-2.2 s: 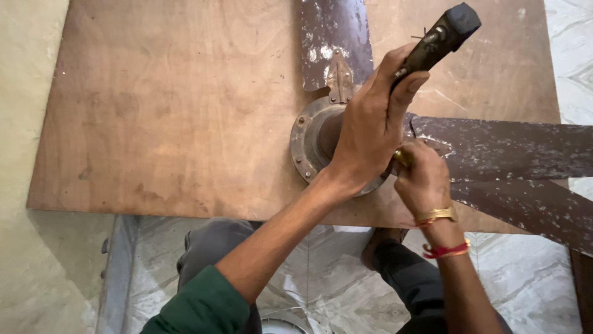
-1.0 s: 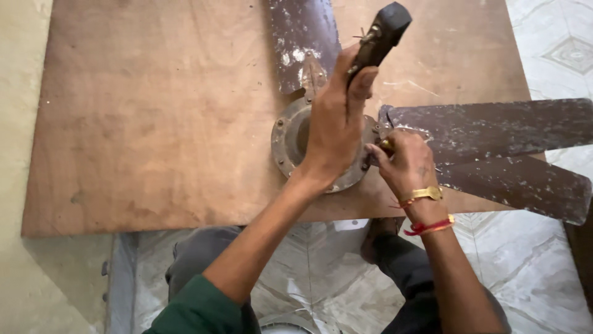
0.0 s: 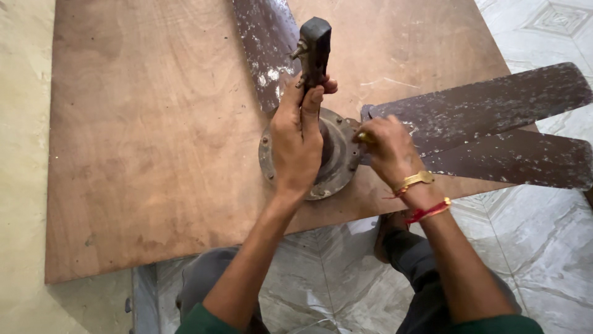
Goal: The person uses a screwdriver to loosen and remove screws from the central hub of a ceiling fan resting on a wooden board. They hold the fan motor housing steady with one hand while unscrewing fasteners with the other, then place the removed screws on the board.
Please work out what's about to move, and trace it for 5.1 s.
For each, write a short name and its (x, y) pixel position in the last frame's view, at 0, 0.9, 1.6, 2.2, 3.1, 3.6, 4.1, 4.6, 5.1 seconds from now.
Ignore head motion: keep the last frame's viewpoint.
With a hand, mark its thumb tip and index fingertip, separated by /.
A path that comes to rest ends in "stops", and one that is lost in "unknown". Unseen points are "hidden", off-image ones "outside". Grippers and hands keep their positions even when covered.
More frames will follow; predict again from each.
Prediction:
ceiling fan motor with downrod and one blade: (310, 148) (308, 148) (305, 147) (301, 148) (296, 149) stops
left hand: (317, 91)/(324, 75) (303, 91)/(303, 72) (333, 101)/(322, 75) (328, 104)/(325, 84) (324, 103)/(316, 79) (322, 107)/(311, 81) (321, 101)/(311, 73) stops
right hand: (363, 142)/(357, 139) (350, 141)/(362, 135) (358, 141)/(367, 140) (355, 144)/(367, 142) (349, 140)/(361, 138) (350, 138)/(365, 138) stops

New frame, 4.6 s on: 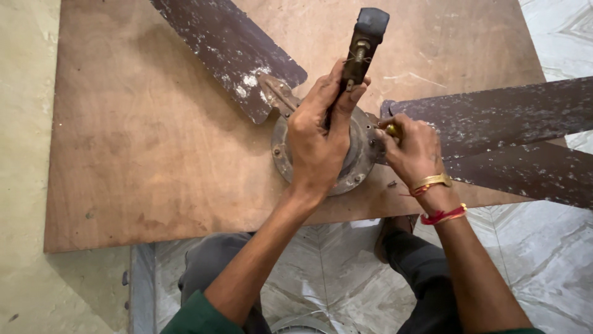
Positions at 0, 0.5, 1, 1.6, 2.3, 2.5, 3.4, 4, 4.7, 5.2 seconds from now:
yellow screwdriver: (391, 130) (390, 127) (416, 138) (384, 137) (418, 136) (411, 138) (385, 144) (427, 140) (425, 178) (403, 191)
small dark screw: hidden hidden hidden hidden (370, 141) (369, 142) (371, 143) (372, 148) (380, 175) (372, 188)
left hand: (358, 94)/(349, 60) (360, 92)/(349, 63) (358, 95)/(353, 67) (358, 94)/(352, 67) (358, 94)/(352, 66) (359, 95)/(354, 66) (353, 89)/(343, 55) (357, 86)/(354, 65) (344, 78)/(334, 50) (339, 80)/(331, 48)
right hand: (379, 132)/(384, 127) (377, 134)/(378, 127) (382, 150)/(373, 140) (373, 140)/(379, 137) (387, 138)/(375, 134) (383, 137)/(373, 129) (383, 147)/(371, 139) (392, 155)/(374, 150) (385, 194)/(384, 181) (382, 194)/(374, 180)

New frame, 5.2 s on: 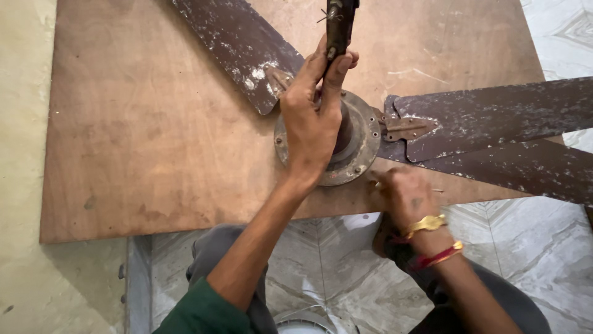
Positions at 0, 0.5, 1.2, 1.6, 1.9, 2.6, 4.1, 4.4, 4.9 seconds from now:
ceiling fan motor with downrod and one blade: (328, 133) (322, 132) (327, 131) (334, 133) (335, 133) (334, 136) (319, 137) (316, 138) (314, 137)
yellow screwdriver: (403, 186) (421, 124) (399, 122) (402, 127) (429, 116) (425, 178) (391, 142) stops
brown paint-flecked fan blade: (500, 115) (496, 112) (494, 111) (494, 115) (494, 117) (486, 122) stops
small dark screw: (393, 178) (393, 178) (393, 178) (393, 178) (393, 178) (393, 178) (375, 140) (370, 140) (369, 140)
left hand: (345, 71)/(337, 38) (337, 69)/(338, 47) (353, 79)/(351, 54) (365, 90)/(366, 53) (368, 92)/(372, 55) (365, 90)/(369, 56) (362, 84)/(358, 45) (360, 86)/(355, 51) (360, 85)/(357, 54)
right hand: (382, 189)/(374, 175) (402, 141)/(408, 115) (391, 125)/(378, 100) (384, 132)/(373, 112) (403, 124)/(409, 110) (416, 181)/(424, 176) (384, 141)/(375, 136) (377, 137)/(374, 129) (378, 140)/(376, 130)

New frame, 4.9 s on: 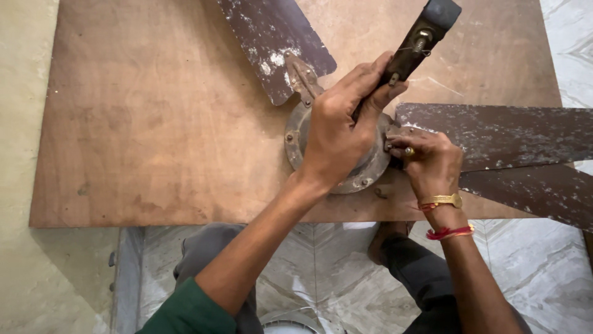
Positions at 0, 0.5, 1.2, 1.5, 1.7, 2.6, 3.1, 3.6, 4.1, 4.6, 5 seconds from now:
ceiling fan motor with downrod and one blade: (339, 140) (340, 141) (341, 141) (340, 140) (341, 140) (343, 144) (345, 144) (355, 139) (353, 133) stops
yellow screwdriver: (410, 151) (403, 152) (413, 152) (413, 164) (414, 171) (416, 202) (417, 190) (418, 175) (431, 180) (431, 186) (434, 187)
small dark screw: (381, 194) (381, 194) (381, 194) (381, 194) (381, 194) (383, 193) (382, 193) (382, 161) (401, 147) (401, 153) (397, 160)
left hand: (394, 91)/(395, 59) (395, 93)/(394, 60) (397, 91)/(397, 57) (400, 89)/(398, 56) (399, 88)/(397, 54) (398, 77)/(393, 48) (386, 82)/(377, 35) (395, 89)/(357, 25) (403, 170)/(423, 151) (403, 167)/(420, 150) (394, 167)/(410, 156)
right hand: (395, 147)/(394, 137) (398, 149)/(390, 139) (393, 150)/(403, 140) (386, 141)/(397, 143) (389, 144)/(404, 144) (388, 203)/(379, 192) (389, 199)/(396, 191) (393, 160)/(389, 163) (415, 157)/(402, 158) (418, 165)/(400, 162) (409, 168)/(404, 171)

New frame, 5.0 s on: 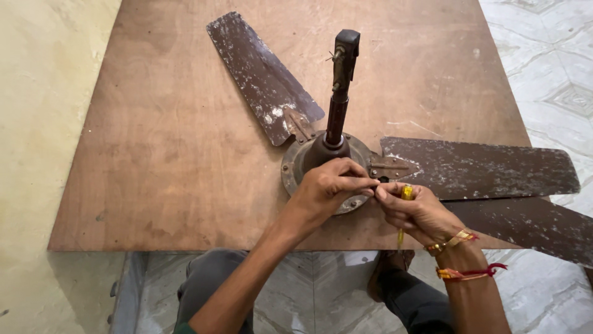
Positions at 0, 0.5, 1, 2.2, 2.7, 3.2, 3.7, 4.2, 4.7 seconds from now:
ceiling fan motor with downrod and one blade: (328, 161) (328, 161) (328, 161) (313, 168) (310, 169) (309, 168) (310, 163) (312, 168) (311, 168)
yellow screwdriver: (405, 210) (402, 207) (392, 203) (396, 162) (393, 164) (390, 166) (388, 168) (385, 169) (381, 172)
small dark screw: (376, 188) (373, 185) (372, 179) (364, 160) hidden hidden hidden hidden hidden
left hand: (363, 191)/(376, 181) (363, 187)/(375, 178) (366, 189)/(374, 172) (344, 116)/(342, 84) (361, 141)/(366, 116) (364, 147)/(369, 119) (365, 144)/(374, 118) (365, 141)/(369, 114) (367, 139)/(370, 111)
right hand: (382, 193)/(379, 196) (381, 190)/(375, 194) (378, 180)/(373, 191) (370, 158)/(372, 153) (375, 165)/(386, 160) (377, 162)/(387, 171) (384, 155)/(399, 162) (383, 166)/(390, 171) (382, 165)/(383, 167)

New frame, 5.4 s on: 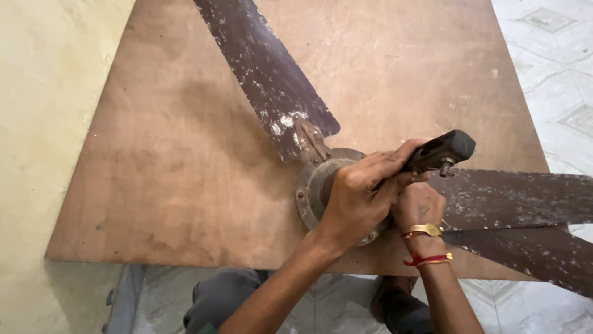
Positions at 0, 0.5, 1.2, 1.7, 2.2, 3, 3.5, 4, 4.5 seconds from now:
ceiling fan motor with downrod and one blade: (345, 195) (349, 194) (350, 196) (349, 195) (351, 199) (358, 198) (355, 197) stops
yellow screwdriver: hidden hidden (416, 190) (435, 207) (404, 189) (406, 190) (423, 190) (442, 190) (418, 175)
right hand: (398, 189)/(406, 199) (391, 186)/(403, 195) (402, 188)/(409, 187) (399, 188)/(408, 197) (397, 184)/(403, 185) (397, 189)/(409, 193) (396, 186)/(405, 190) (438, 166)/(430, 155) (424, 165)/(431, 158)

